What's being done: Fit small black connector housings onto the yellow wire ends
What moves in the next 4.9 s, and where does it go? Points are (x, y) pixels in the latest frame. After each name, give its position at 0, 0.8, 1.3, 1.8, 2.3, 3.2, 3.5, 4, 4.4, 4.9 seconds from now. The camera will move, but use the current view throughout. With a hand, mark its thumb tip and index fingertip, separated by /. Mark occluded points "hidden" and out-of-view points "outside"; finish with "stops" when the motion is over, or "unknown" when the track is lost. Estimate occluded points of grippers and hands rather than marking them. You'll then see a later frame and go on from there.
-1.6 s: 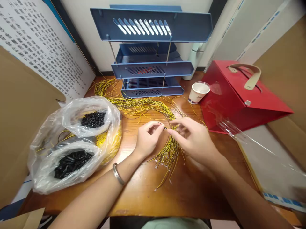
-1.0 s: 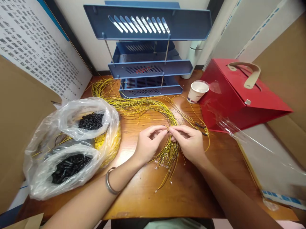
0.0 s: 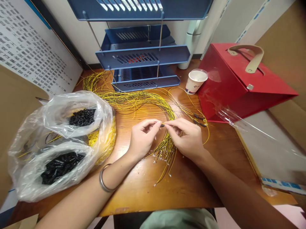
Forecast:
small black connector housing: (162, 125) (159, 120) (157, 119) (156, 121) (158, 120) (157, 120) (157, 121) (159, 121) stops
left hand: (162, 123)/(162, 125) (159, 118)/(161, 120) (158, 118)/(162, 116) (157, 118)/(157, 118) (158, 118)/(159, 115) (156, 118)/(156, 117) (157, 118)/(155, 118) (158, 121)/(156, 120) (161, 122)/(158, 121) (160, 120)/(158, 121)
right hand: (167, 126)/(163, 125) (168, 124)/(168, 126) (171, 126)/(170, 129) (170, 128)/(169, 131) stops

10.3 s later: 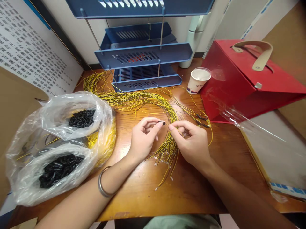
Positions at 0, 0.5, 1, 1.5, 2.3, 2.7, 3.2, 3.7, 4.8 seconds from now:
right hand: (171, 127)/(170, 129) (171, 128)/(170, 130) (171, 128)/(171, 131) (170, 129)/(169, 131) (171, 129)/(168, 121) (170, 128)/(168, 128) stops

